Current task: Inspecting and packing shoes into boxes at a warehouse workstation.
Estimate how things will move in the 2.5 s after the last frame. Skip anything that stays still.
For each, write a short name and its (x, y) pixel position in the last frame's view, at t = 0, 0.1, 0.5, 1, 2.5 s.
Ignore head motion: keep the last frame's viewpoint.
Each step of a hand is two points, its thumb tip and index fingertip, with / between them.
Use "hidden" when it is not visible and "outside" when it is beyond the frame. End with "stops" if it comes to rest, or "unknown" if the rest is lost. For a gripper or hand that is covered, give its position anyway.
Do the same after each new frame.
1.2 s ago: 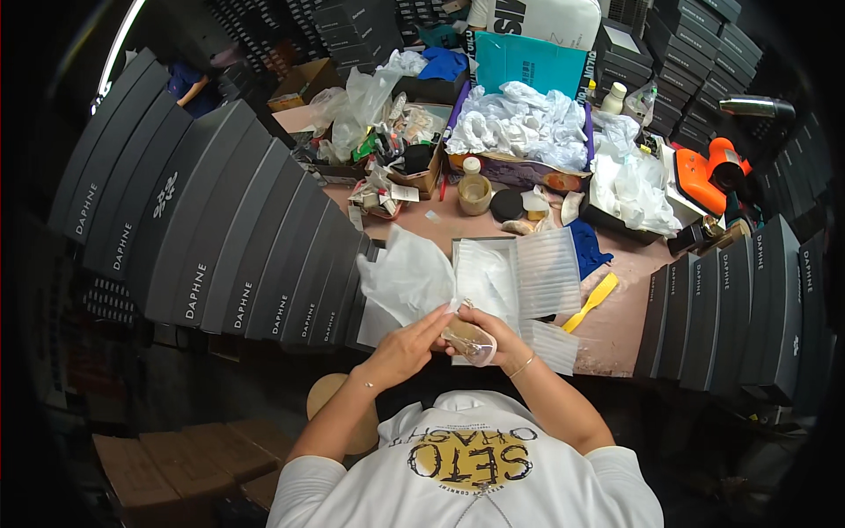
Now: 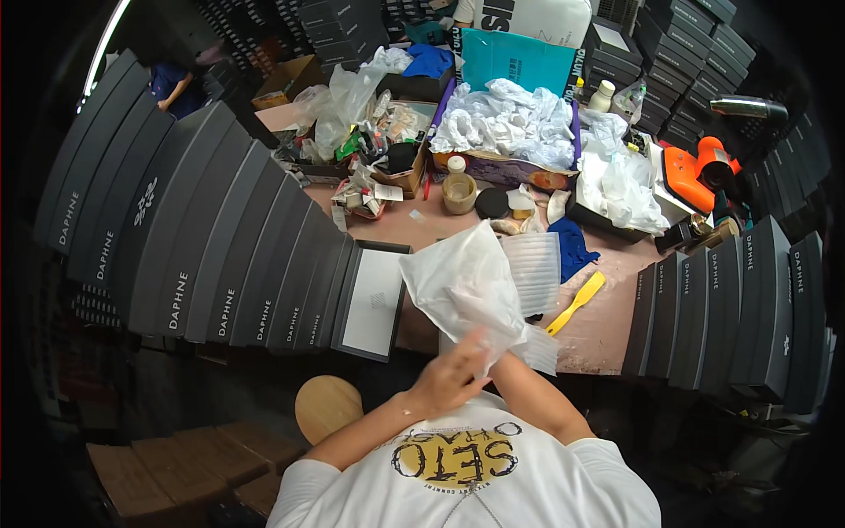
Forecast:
white translucent shoe bag: (465, 285) (462, 306) (402, 322) (477, 277) hidden
dark gray Daphne shoebox lid: (371, 300) (371, 300) (371, 300) (371, 300) (460, 295)
left hand: (469, 368)/(474, 335) (430, 347)/(413, 315) (370, 344)/(356, 291) (481, 307)/(463, 289) (438, 325)/(437, 320)
right hand: (455, 291)/(454, 275) (446, 308)/(447, 290) (474, 380)/(456, 361) (481, 316)/(490, 298) (495, 304)/(501, 298)

